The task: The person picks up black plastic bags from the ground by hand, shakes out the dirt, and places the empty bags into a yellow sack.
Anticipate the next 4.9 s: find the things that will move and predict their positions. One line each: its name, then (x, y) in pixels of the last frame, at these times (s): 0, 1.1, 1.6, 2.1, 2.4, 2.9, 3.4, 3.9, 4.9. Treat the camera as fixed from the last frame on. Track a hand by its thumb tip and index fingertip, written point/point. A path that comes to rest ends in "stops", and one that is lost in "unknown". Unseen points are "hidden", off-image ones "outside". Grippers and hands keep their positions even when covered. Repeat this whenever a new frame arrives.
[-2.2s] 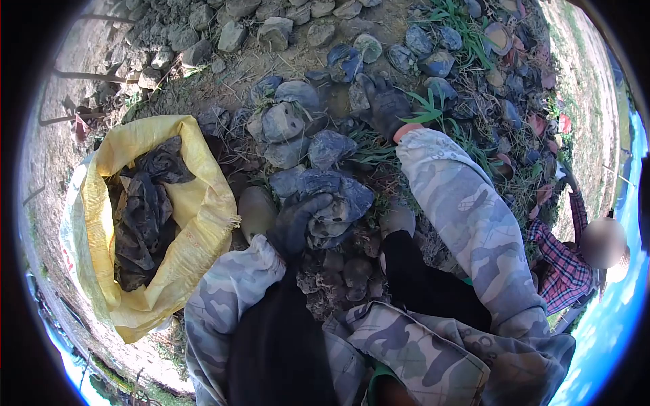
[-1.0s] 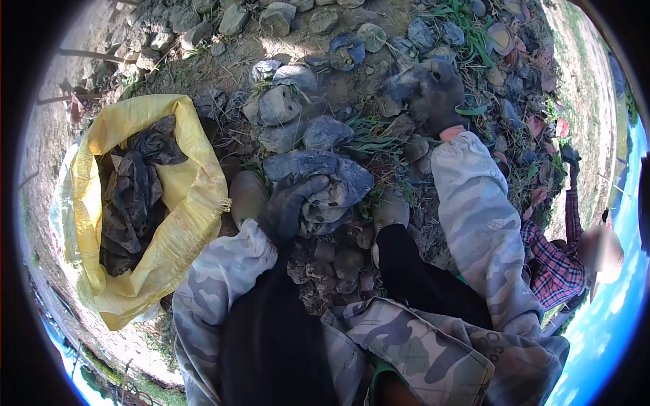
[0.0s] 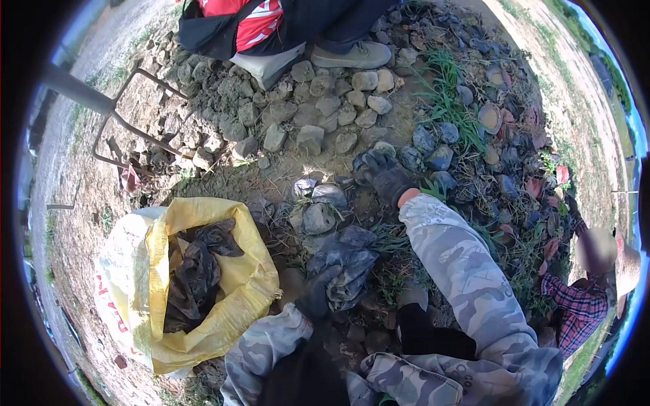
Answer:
bunch of crumpled black plastic bags: (343, 266) (353, 278) (355, 278) (354, 280) (356, 279) (356, 278) (294, 306) (299, 298) (328, 277)
bluish black plastic bag: (366, 165) (365, 201) (363, 194) (375, 197) (373, 194) (371, 196) hidden hidden hidden
dusty black plastic bag: (319, 218) (319, 218) (319, 218) (319, 218) (319, 218) (319, 218) hidden hidden (402, 207)
left hand: (334, 269)/(352, 265) (340, 273)/(356, 274) (341, 274)/(358, 274) (341, 273)/(358, 271) (344, 271)/(360, 273) (340, 270)/(357, 272) (293, 300)/(301, 281) (303, 281)/(316, 273) (324, 275)/(341, 273)
right hand: (372, 180)/(366, 172) (366, 217)/(359, 193) (365, 212)/(363, 185) (377, 212)/(376, 201) (374, 202)/(374, 191) (381, 186)/(382, 175) (349, 262)/(342, 252) (322, 210)/(314, 194) (415, 193)/(411, 183)

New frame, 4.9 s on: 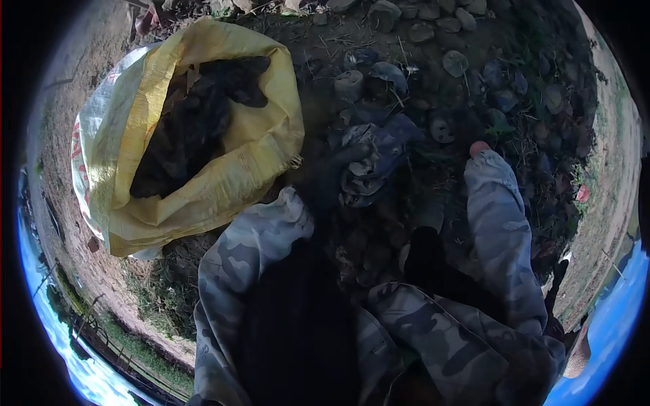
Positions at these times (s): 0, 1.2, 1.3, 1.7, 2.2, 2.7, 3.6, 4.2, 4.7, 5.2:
bunch of crumpled black plastic bags: (374, 157) (363, 168) (371, 163) (361, 192) (381, 203) (387, 197) (366, 192) (379, 181) stops
dusty black plastic bag: (442, 128) (447, 112) (431, 95) (372, 173) hidden hidden hidden hidden hidden hidden
crumpled black plastic bag: (402, 127) (402, 127) (402, 127) (402, 127) (389, 147) (461, 114) (377, 159) hidden hidden hidden
dirty black plastic bag: hidden hidden hidden hidden hidden hidden hidden (412, 113) (411, 111) (438, 80)
left hand: (371, 152)/(391, 158) (360, 158)/(378, 157) (364, 153)/(382, 154) (349, 164)/(366, 163) (359, 209)/(378, 203) (372, 195)/(388, 187) (365, 172)/(385, 155) (361, 186)/(375, 174) (363, 183)/(378, 173) (363, 178)/(377, 172)
right hand: (459, 122)/(458, 110) (455, 110)/(457, 100) (444, 121)/(446, 111) (386, 190)/(381, 182) (389, 144)/(390, 127) (477, 109)/(481, 106) (378, 202)/(380, 186) (403, 129)/(405, 116) (406, 130)/(408, 120) (449, 86)/(447, 80)

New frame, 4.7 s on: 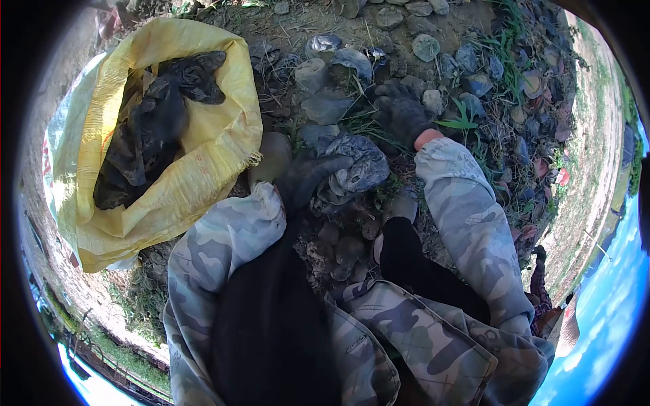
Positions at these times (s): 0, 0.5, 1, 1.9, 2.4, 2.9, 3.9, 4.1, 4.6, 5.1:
bunch of crumpled black plastic bags: (353, 170) (351, 167) (354, 167) (357, 168) (349, 166) (341, 161) (345, 153) (345, 152) (347, 154) (350, 153)
dirty black plastic bag: (384, 96) (412, 64) (414, 60) (421, 66) (370, 111) (337, 117) hidden hidden hidden hidden
grayish black plastic bag: (351, 63) (351, 63) (351, 63) (351, 63) (351, 63) (351, 63) (411, 38) (407, 63) (396, 68) (398, 66)
left hand: (335, 173)/(351, 161) (335, 167)/(349, 161) (340, 166)/(352, 160) (343, 167)/(355, 161) (345, 168)/(353, 146) (329, 137)/(354, 139) (326, 142)/(347, 143) stops
right hand: (379, 116)/(381, 105) (423, 69)/(421, 64) (401, 65)/(415, 59) (429, 65)/(438, 65) (398, 142)/(393, 135) (361, 138)/(354, 124) (417, 56)/(421, 44) (407, 81)/(412, 72) (400, 70)/(412, 59) (405, 61)/(409, 54)

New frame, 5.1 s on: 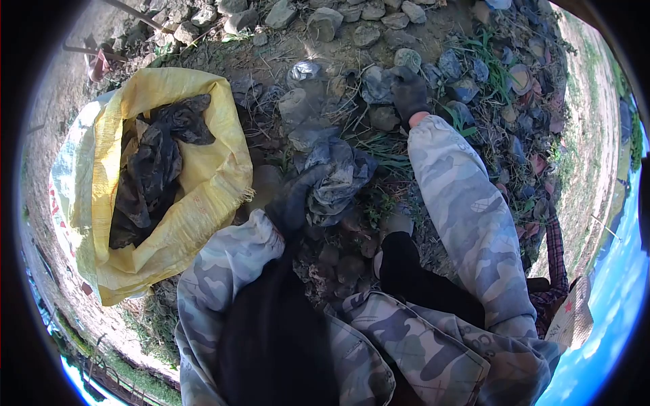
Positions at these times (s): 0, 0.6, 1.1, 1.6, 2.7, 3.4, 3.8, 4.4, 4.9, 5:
bunch of crumpled black plastic bags: (338, 181) (335, 179) (334, 180) (336, 183) (322, 169) (324, 171) (325, 173) (329, 176) (314, 150) (298, 149)
grayish black plastic bag: (379, 85) (372, 90) (380, 95) (400, 92) (365, 75) (377, 104) (371, 102) (394, 89) hidden hidden
left hand: (315, 173)/(332, 171) (315, 172)/(332, 167) (321, 170)/(340, 170) (324, 174)/(345, 175) (312, 161)/(334, 154) (315, 165)/(331, 154) (314, 179)/(330, 154) (314, 164)/(333, 159) (293, 137)/(326, 129) (284, 141)/(314, 131)
right hand: (386, 79)/(388, 71) (370, 82)/(383, 71) (386, 95)/(392, 81) (405, 106)/(406, 95) (356, 74)/(356, 59) (371, 113)/(381, 91) (368, 114)/(367, 102) (408, 86)/(412, 80) (334, 169)/(330, 157) (319, 178)/(312, 162)

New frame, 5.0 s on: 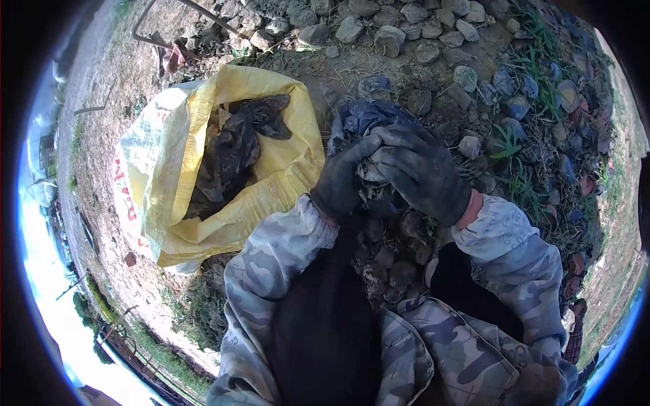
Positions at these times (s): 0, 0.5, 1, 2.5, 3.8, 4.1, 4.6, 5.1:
bunch of crumpled black plastic bags: (371, 147) (207, 168) (220, 147) hidden (229, 154) stops
muddy black plastic bag: hidden (376, 176) (381, 175) hidden (423, 189) (419, 188) (422, 191) (418, 205)
left hand: (360, 138)/(386, 132) (217, 155)/(208, 132) (222, 155)/(209, 129) (498, 72)/(495, 81) (355, 146)/(350, 123) (346, 154)/(352, 123) (358, 148)/(356, 127) (358, 150)/(349, 115)
right hand: (389, 170)/(384, 156) (397, 175)/(390, 157) (401, 173)/(400, 153) (392, 220)/(392, 205) (415, 212)/(415, 194) (413, 217)/(410, 197) (417, 213)/(419, 195) (421, 214)/(422, 201)

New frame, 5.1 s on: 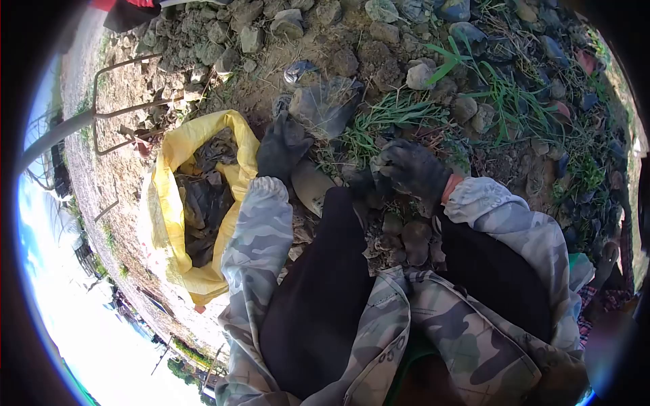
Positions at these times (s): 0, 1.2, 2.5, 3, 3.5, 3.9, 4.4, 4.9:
muddy black plastic bag: (384, 167) (370, 156) (389, 124) (378, 95) (402, 122) stops
dusty black plastic bag: (303, 104) (303, 104) (303, 104) (303, 104) (303, 104) (295, 105) (293, 89) (300, 85)
left hand: (308, 141)/(285, 115) (360, 136)/(372, 145) (350, 129)/(351, 124) (321, 102)/(330, 100) (390, 144)/(390, 131) (300, 106)/(295, 103) (264, 97)/(264, 94) (260, 91)/(252, 84)
right hand: (389, 175)/(384, 162) (381, 153)/(377, 138) (407, 112)/(406, 111) (427, 90)/(418, 88) (405, 119)/(395, 112) (405, 121)/(397, 114) (407, 124)/(401, 118) (407, 122)/(399, 119)

